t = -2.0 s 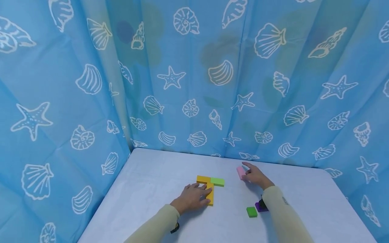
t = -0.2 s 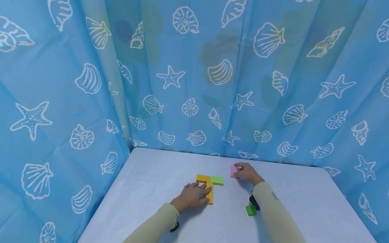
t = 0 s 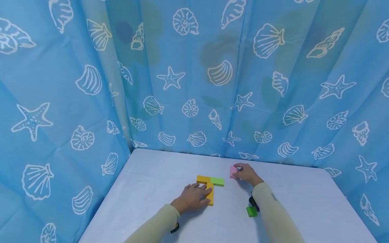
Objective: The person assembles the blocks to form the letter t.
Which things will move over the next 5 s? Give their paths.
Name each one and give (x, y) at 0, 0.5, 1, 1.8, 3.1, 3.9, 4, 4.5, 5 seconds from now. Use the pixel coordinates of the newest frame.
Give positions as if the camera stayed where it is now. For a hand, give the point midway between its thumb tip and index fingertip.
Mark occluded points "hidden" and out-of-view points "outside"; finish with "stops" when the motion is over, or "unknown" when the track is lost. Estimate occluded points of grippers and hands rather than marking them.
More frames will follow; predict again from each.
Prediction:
pink rectangular block: (233, 172) (228, 171) (225, 171) (220, 170) (217, 171) (213, 171) stops
right hand: (235, 168) (229, 168) (226, 168) (221, 169) (220, 169) (216, 168) stops

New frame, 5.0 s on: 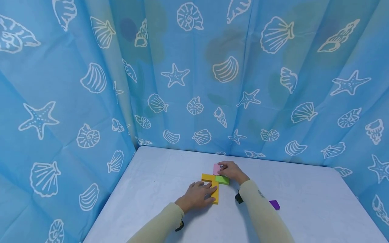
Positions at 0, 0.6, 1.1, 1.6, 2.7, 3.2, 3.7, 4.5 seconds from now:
right hand: (220, 167) (220, 167) (219, 167) (219, 167) (219, 167) (219, 166) (225, 164) (238, 171)

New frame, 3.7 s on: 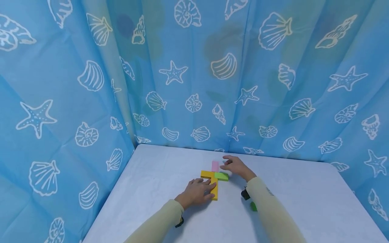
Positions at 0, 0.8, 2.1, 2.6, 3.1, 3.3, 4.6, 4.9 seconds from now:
right hand: (223, 161) (237, 168) (250, 189) (254, 196) (256, 201) (256, 202) (248, 205) (247, 206)

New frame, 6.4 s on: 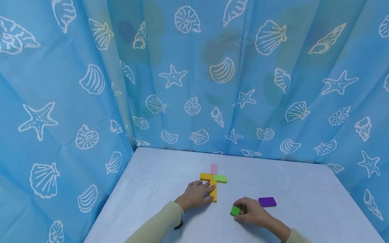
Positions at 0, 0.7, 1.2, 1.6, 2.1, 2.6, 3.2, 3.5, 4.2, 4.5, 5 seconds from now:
green square block: (235, 211) (225, 210) (221, 209) (219, 208) (217, 210) (217, 209) stops
right hand: (235, 209) (225, 207) (220, 206) (218, 205) (219, 207) (219, 206) (218, 204) (218, 204) (218, 203) (220, 203) (230, 197)

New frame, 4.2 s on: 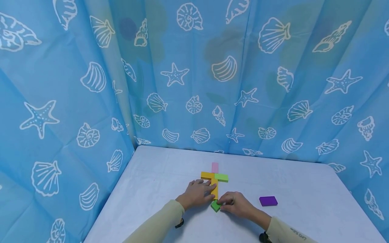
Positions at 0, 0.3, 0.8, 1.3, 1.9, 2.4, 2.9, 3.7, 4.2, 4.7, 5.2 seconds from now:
right hand: (219, 202) (222, 202) (231, 196) (245, 192) (258, 189) (268, 187) (271, 189) (269, 195) (269, 197) stops

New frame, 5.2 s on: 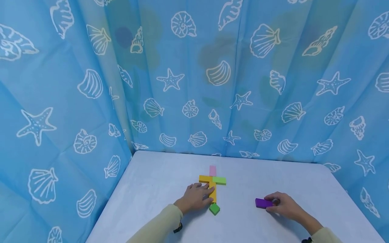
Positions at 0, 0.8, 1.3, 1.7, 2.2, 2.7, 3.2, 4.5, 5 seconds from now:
purple rectangular block: (264, 203) (259, 204) (255, 205) (252, 205) (247, 207) (241, 209) (239, 210) (230, 211) (229, 210)
right hand: (265, 201) (260, 201) (256, 201) (252, 202) (248, 204) (242, 206) (240, 206) (230, 207) (230, 207)

